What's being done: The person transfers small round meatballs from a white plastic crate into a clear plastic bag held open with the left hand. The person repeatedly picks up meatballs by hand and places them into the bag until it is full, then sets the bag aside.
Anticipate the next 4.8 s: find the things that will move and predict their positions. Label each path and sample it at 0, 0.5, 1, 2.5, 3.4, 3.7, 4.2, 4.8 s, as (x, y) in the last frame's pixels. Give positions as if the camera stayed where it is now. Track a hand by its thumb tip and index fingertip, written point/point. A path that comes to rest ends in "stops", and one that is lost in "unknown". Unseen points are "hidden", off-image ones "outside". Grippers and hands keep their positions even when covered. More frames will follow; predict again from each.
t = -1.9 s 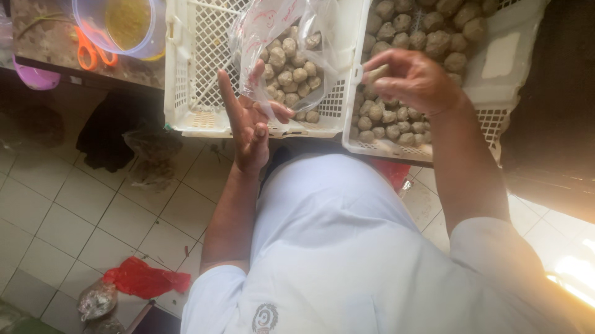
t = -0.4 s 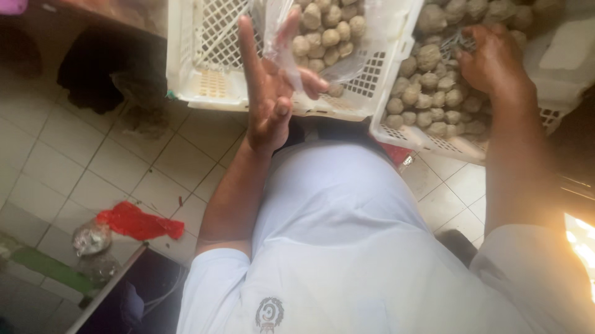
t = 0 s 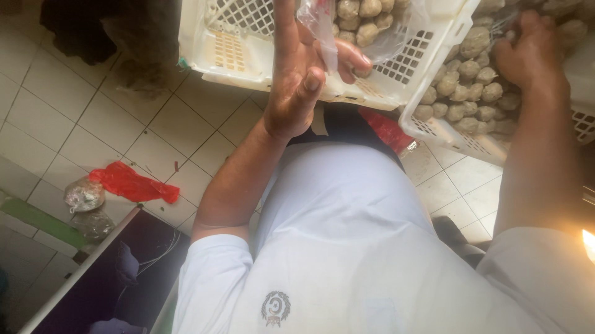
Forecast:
clear plastic bag of meatballs: (364, 23) (357, 13) outside outside outside outside outside outside
small round meatball: (511, 35) (395, 39) hidden hidden hidden hidden hidden hidden
small round meatball: hidden hidden hidden hidden hidden (484, 57) outside hidden
left hand: (319, 81)/outside (315, 95)/outside (296, 91)/outside (304, 99)/(264, 1) (307, 98)/outside (307, 99)/outside (311, 97)/outside (309, 97)/outside
right hand: (507, 40)/(517, 27) (451, 35)/(415, 15) (494, 48)/(506, 34) (476, 55)/(480, 30) (455, 84)/(464, 52) (476, 60)/(479, 45) (412, 35)/(410, 3) (464, 73)/(466, 42)

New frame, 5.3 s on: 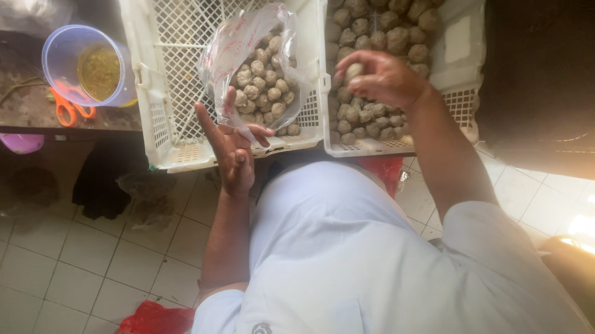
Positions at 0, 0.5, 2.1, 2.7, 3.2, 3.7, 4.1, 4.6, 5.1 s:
clear plastic bag of meatballs: (258, 74) (259, 71) (233, 82) (253, 49) (235, 76) (221, 87) (211, 97) (218, 97) (217, 91)
small round meatball: (294, 129) (294, 129) (294, 129) (294, 129) (294, 129) hidden hidden hidden (277, 122)
left hand: (238, 155)/(195, 107) (238, 157)/(193, 109) (246, 155)/(205, 102) (194, 46)/(175, 2) (164, 103)/(157, 66) (207, 140)/(202, 104) (248, 133)/(230, 98) (235, 130)/(221, 95) (217, 136)/(208, 102)
right hand: (353, 85)/(342, 74) (384, 57)/(386, 51) (312, 50)/(328, 13) (253, 32)/(254, 29) (289, 29)/(295, 11) (260, 136)/(252, 126) (256, 134)/(240, 126) (261, 136)/(258, 130) (285, 132)/(274, 123)

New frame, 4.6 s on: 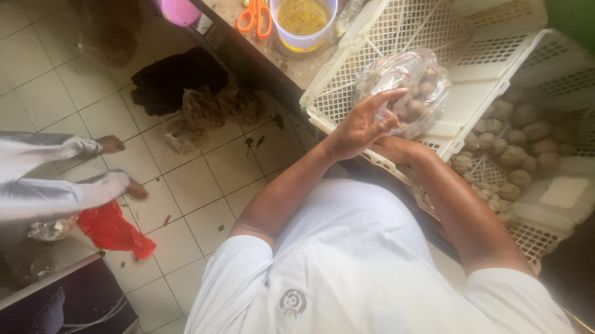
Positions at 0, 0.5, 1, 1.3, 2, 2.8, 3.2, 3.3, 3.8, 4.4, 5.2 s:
clear plastic bag of meatballs: (405, 91) (400, 88) (411, 94) (412, 96) (414, 108) (403, 94) (412, 110) (402, 109) (273, 153) (192, 171) (201, 140)
small round meatball: hidden hidden (474, 168) (465, 152) hidden hidden hidden hidden hidden hidden hidden
left hand: (395, 122)/(404, 91) (381, 115)/(391, 87) (385, 119)/(401, 83) (385, 122)/(401, 84) (385, 127)/(396, 86) (450, 48)/(464, 29) (462, 51)/(470, 29) (463, 39)/(465, 24) (168, 53)/(194, 54) (143, 156)/(160, 153) (180, 138)/(188, 145)
right hand: (362, 143)/(357, 136) (391, 155)/(384, 142) (468, 168)/(481, 159) (462, 153)/(461, 139) (486, 139)/(496, 132) (508, 46)/(494, 60) (510, 42)/(481, 55) (451, 59)/(442, 61) (323, 98)/(328, 71) (348, 128)/(352, 120) unknown

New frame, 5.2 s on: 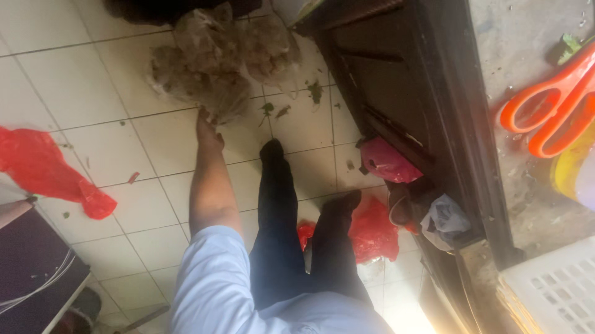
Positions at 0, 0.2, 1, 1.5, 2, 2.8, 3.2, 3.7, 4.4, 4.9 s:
clear plastic bag of meatballs: (223, 95) outside stops
small round meatball: hidden hidden hidden hidden hidden (442, 289) (442, 289) (402, 266) hidden hidden
left hand: (202, 102)/(206, 106) (206, 98)/(205, 101) (451, 327)/(460, 315) outside outside (418, 298)/(425, 284) (368, 247)/(379, 230) (356, 212)/(359, 206) outside outside

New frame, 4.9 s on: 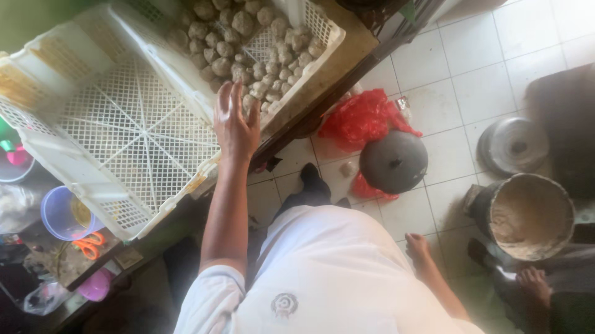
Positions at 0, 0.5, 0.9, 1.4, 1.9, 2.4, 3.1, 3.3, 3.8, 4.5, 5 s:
left hand: (258, 107)/(238, 84) (266, 102)/(233, 63) (266, 85)/(230, 62) (259, 80)/(230, 64) (252, 78)/(226, 60) stops
right hand: (399, 223)/(398, 228) (300, 44)/(299, 33) (260, 54)/(247, 30) (265, 52)/(252, 40) (260, 10)/outside (273, 57)/(258, 46) outside (291, 34)/(285, 23) (312, 75)/(303, 57) (304, 47)/(283, 28) (292, 80)/(284, 70)

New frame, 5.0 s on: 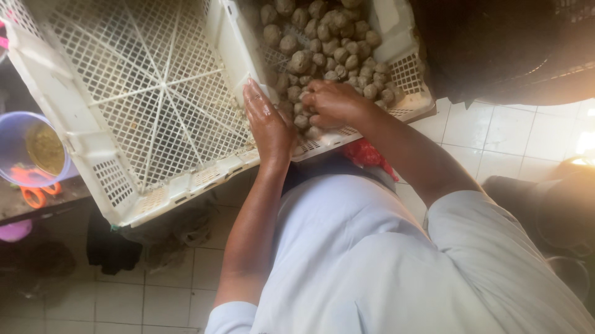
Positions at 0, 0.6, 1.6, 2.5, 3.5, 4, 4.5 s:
empty clear plastic bag with red print: hidden hidden (519, 70) (496, 75) (510, 73) (501, 83) (512, 75)
white plastic bag holding spare bags: hidden (582, 3) (583, 19) (558, 26) (578, 20) (571, 23) (579, 23)
left hand: (275, 110)/(249, 82) (257, 107)/(229, 81) (509, 120)/(504, 85) (471, 85)/(471, 76) (489, 86)/(475, 91) (493, 84)/(484, 89) (507, 87)/(499, 88)
right hand: (316, 126)/(309, 108) (478, 121)/(480, 116) (501, 79)/(519, 72) (511, 92)/(523, 94) (519, 100)/(532, 92) (520, 85)/(528, 76) (511, 85)/(538, 67)

